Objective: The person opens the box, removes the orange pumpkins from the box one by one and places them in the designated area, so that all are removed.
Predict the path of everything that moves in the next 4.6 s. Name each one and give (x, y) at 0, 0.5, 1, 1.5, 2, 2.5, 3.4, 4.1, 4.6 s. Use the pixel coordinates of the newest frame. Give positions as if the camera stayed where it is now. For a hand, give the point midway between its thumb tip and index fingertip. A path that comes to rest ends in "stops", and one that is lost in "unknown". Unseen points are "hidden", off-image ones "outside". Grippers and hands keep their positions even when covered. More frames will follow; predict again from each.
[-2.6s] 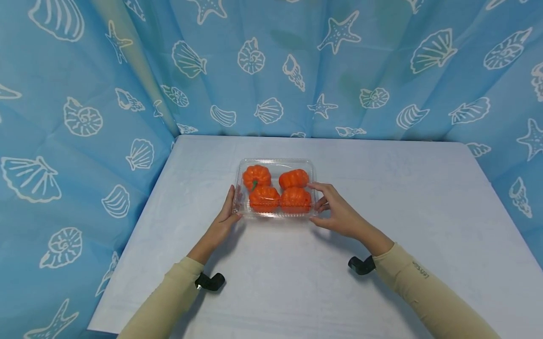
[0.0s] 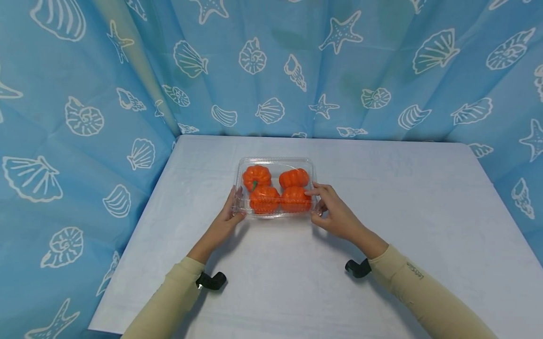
clear plastic clamshell box: (276, 189) (276, 189) (275, 190) (275, 192) (273, 190) (275, 185) (275, 181) stops
right hand: (311, 203) (313, 201) (312, 203) (313, 203) (318, 188) (322, 160) (321, 137) (320, 126) (319, 138)

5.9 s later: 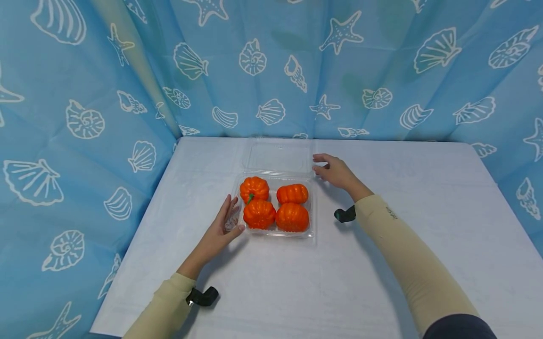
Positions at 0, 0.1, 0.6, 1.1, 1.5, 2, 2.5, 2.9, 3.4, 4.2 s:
right hand: (316, 163) (315, 164) (317, 162) (318, 163) (310, 171) (297, 189) (295, 195) (294, 192) stops

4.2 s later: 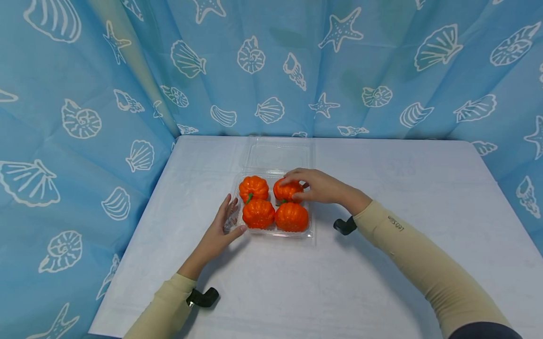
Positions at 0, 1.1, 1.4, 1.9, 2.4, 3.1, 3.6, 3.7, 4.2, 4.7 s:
small orange pumpkin: (288, 190) (287, 189) (287, 188) (292, 185) (300, 181) (314, 177) (327, 174) (329, 174) (337, 182) (340, 183)
right hand: (290, 191) (291, 189) (292, 186) (298, 182) (307, 177) (323, 171) (336, 169) (338, 169) (345, 176) (350, 177)

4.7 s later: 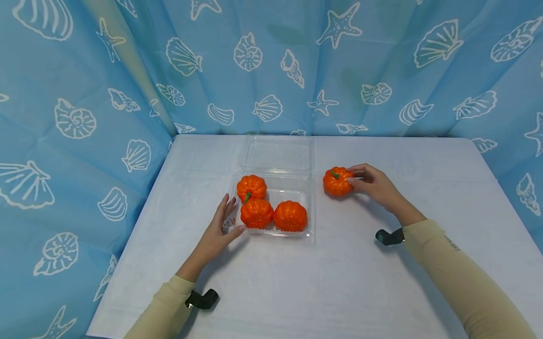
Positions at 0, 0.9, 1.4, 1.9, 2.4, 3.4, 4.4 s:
right hand: (349, 175) (348, 178) (349, 175) (350, 175) (342, 176) (316, 191) (295, 205)

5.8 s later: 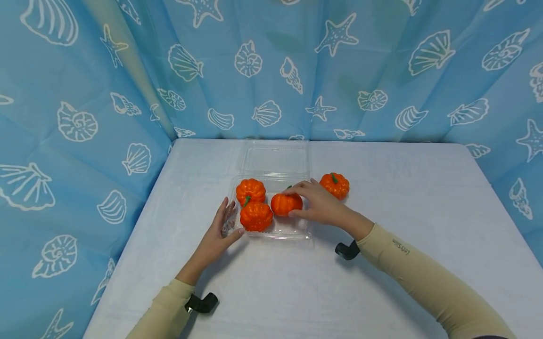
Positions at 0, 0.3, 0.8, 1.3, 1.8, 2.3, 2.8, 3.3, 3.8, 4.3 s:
small orange pumpkin: (287, 205) (287, 206) (286, 206) (287, 208) (286, 208) (289, 204) (292, 200) (295, 197) (300, 194) (309, 194)
right hand: (290, 204) (290, 200) (288, 203) (287, 205) (288, 206) (290, 205) (295, 202) (299, 199) (304, 197) (312, 196)

